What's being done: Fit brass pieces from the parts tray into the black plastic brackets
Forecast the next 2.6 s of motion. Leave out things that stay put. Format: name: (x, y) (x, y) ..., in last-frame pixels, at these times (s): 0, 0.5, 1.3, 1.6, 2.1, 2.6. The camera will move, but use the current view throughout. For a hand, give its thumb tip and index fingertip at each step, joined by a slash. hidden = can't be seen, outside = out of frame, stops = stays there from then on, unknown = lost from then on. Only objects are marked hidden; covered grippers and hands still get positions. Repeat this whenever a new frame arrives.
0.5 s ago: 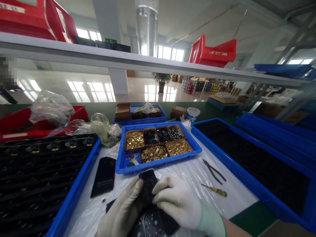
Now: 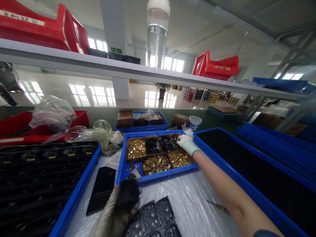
black plastic bracket: (128, 194) (134, 195) (138, 199) (139, 202) (138, 200) (138, 197)
left hand: (124, 184)/(130, 184) (127, 191)/(132, 181) (131, 193)/(141, 184) (132, 197)/(142, 181) (131, 199)/(143, 180) (128, 195)/(138, 184)

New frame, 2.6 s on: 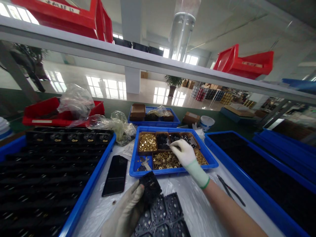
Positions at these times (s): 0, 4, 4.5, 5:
right hand: (171, 148)/(169, 149) (160, 146)/(163, 143) (153, 169)/(149, 170) (149, 179)/(147, 179)

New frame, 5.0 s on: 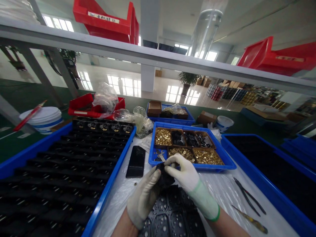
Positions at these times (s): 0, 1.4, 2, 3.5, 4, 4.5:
black plastic bracket: (165, 175) (160, 177) (162, 178) hidden hidden (158, 171)
left hand: (161, 169)/(167, 165) (153, 168)/(160, 165) (156, 170)/(162, 170) unknown
right hand: (167, 168)/(165, 168) (167, 170)/(160, 171) (168, 172)/(161, 173) (167, 145)/(164, 146) (159, 140)/(162, 138) (161, 140)/(165, 138)

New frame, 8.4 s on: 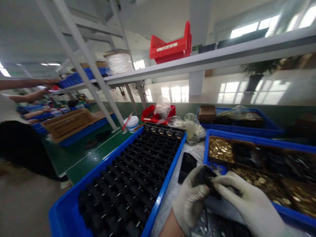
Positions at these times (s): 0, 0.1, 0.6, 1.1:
left hand: (209, 191)/(211, 170) (205, 185)/(206, 166) (206, 185)/(202, 166) (211, 192)/(203, 167)
right hand: (215, 186)/(213, 187) (215, 183)/(210, 185) (212, 187)/(206, 186) (209, 188)/(212, 189)

